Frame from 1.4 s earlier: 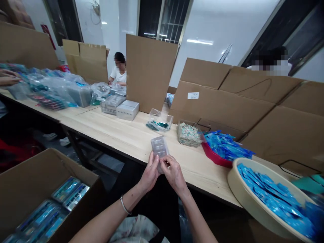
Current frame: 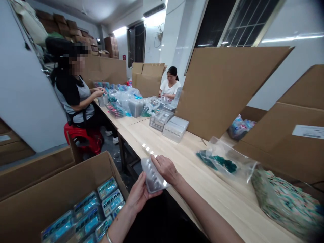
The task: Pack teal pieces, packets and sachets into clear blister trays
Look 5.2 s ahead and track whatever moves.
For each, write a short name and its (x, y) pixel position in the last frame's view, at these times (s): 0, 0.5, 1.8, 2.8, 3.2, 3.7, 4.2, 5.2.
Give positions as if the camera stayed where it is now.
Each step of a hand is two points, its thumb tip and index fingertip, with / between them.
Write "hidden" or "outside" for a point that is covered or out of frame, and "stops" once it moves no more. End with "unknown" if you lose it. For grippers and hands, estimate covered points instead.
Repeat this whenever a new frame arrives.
stack of clear blister trays: (153, 175) (155, 177) (157, 180) (155, 179) (148, 175) (141, 185) (143, 187) (165, 182)
clear blister tray: (150, 153) (154, 140) (151, 144) stops
clear blister tray: hidden hidden hidden (156, 158) (138, 152) (134, 146) (139, 145) (143, 156)
left hand: (148, 173)/(150, 170) (145, 176)/(150, 172) (155, 184)/(157, 179) (149, 182)/(150, 177) (142, 177)/(143, 173) (133, 186)/(135, 181) (133, 188)/(134, 182) (162, 187)/(164, 180)
right hand: (154, 163)/(149, 157) (154, 145)/(152, 147) (158, 184)/(158, 189) (168, 153)/(167, 155) (149, 150)/(147, 151) (136, 154)/(133, 151) (142, 150)/(140, 150) (165, 187)/(165, 193)

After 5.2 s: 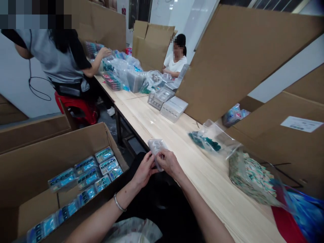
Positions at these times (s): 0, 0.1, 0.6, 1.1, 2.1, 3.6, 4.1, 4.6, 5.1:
stack of clear blister trays: (158, 152) (158, 152) (159, 152) (160, 156) (157, 155) (160, 155) (159, 156) (143, 162) (137, 161)
clear blister tray: hidden hidden hidden (165, 154) (166, 127) (164, 131) stops
clear blister tray: hidden hidden hidden hidden hidden hidden (174, 142) (163, 149) (152, 139)
left hand: (155, 155)/(157, 150) (155, 155)/(157, 150) (156, 156)/(158, 151) (154, 155)/(156, 153) (149, 153)/(151, 151) (157, 155)/(159, 154) (158, 155)/(154, 151) (139, 158)/(138, 155) (132, 158)/(131, 152)
right hand: (157, 156)/(157, 160) (158, 156)/(157, 160) (159, 156)/(160, 161) (173, 151)/(171, 152) (167, 131)/(166, 132) (162, 154)/(163, 158) (184, 145)/(182, 146) (163, 149)/(161, 151) (152, 142)/(148, 139)

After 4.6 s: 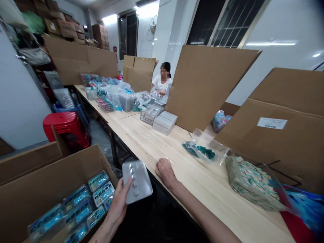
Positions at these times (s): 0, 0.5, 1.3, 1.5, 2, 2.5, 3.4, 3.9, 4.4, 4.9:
stack of clear blister trays: (137, 181) (131, 181) (171, 184) (173, 185) (176, 189) (176, 192) (171, 193) (172, 194) (179, 190) (184, 193)
clear blister tray: (158, 164) (146, 155) (150, 157) stops
clear blister tray: hidden hidden hidden hidden hidden (185, 191) (191, 160) (182, 160) (179, 163) (179, 163)
left hand: (133, 177)/(132, 174) (125, 178)/(125, 172) (166, 182)/(170, 176) (169, 185)/(173, 177) (172, 189)/(176, 180) (170, 189)/(173, 183) (164, 187)/(166, 184) (162, 187)/(166, 183) (176, 189)/(180, 185) (180, 192)/(183, 185)
right hand: (158, 164)/(157, 167) (146, 158)/(142, 155) (169, 182)/(170, 188) (172, 184)/(172, 188) (174, 187)/(175, 192) (188, 183)/(187, 184) (192, 170)/(186, 160) (180, 163)/(175, 160) (178, 190)/(177, 193) (183, 192)/(184, 195)

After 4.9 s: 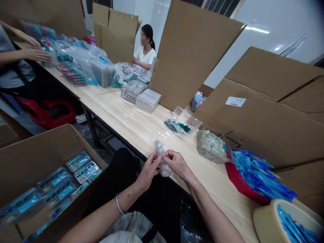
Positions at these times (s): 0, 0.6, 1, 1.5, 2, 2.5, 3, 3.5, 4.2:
stack of clear blister trays: (163, 158) (164, 159) (158, 164) (146, 167) (148, 170) (179, 172) (182, 174) (168, 181) (176, 174)
clear blister tray: hidden hidden (170, 160) (150, 146) stops
clear blister tray: hidden hidden hidden hidden hidden hidden hidden (196, 152) (185, 148)
left hand: (160, 157)/(163, 152) (161, 158)/(163, 152) (151, 160)/(156, 157) (139, 164)/(142, 157) (138, 169)/(141, 162) (179, 173)/(180, 164) (182, 174)/(182, 166) (162, 174)/(165, 169) (173, 171)/(174, 165)
right hand: (162, 157)/(163, 160) (163, 157)/(164, 160) (175, 150)/(174, 152) (154, 151)/(152, 153) (155, 151)/(154, 152) (179, 167)/(177, 169) (182, 168)/(181, 171) (201, 160)/(198, 161) (177, 164)/(175, 166)

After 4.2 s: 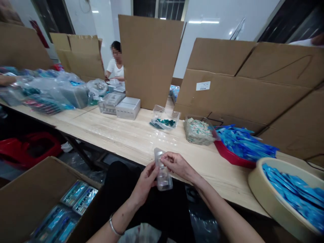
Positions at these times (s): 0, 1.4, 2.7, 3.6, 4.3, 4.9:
stack of clear blister trays: (163, 169) (170, 171) (154, 183) (166, 179) (176, 181) (178, 182)
clear blister tray: hidden hidden (186, 155) (162, 155) stops
left hand: (158, 167)/(161, 161) (169, 170)/(169, 162) (146, 178)/(149, 173) (166, 179)/(168, 169) (179, 183)/(178, 171) (180, 182)/(180, 172)
right hand: (162, 159)/(162, 162) (169, 164)/(169, 166) (191, 153)/(190, 154) (165, 173)/(165, 175) (178, 172)/(177, 175) (179, 173)/(178, 175)

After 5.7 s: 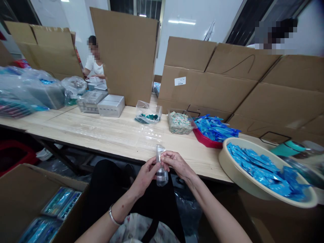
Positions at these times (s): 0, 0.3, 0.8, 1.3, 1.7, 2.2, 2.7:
stack of clear blister trays: (161, 165) (162, 165) (148, 173) (150, 175) (160, 165) (162, 165) (147, 173)
clear blister tray: hidden hidden (195, 143) (176, 140) (172, 138) stops
clear blister tray: hidden hidden hidden hidden hidden (165, 162) (180, 157)
left hand: (161, 163)/(164, 159) (160, 162)/(164, 159) (141, 168)/(144, 163) (144, 168)/(147, 163) (160, 164)/(163, 158) (160, 163)/(162, 156) (139, 169)/(143, 164)
right hand: (162, 157)/(161, 160) (163, 156)/(162, 159) (193, 144)/(192, 146) (176, 145)/(173, 146) (161, 159)/(161, 163) (169, 155)/(169, 158) (184, 161)/(183, 163)

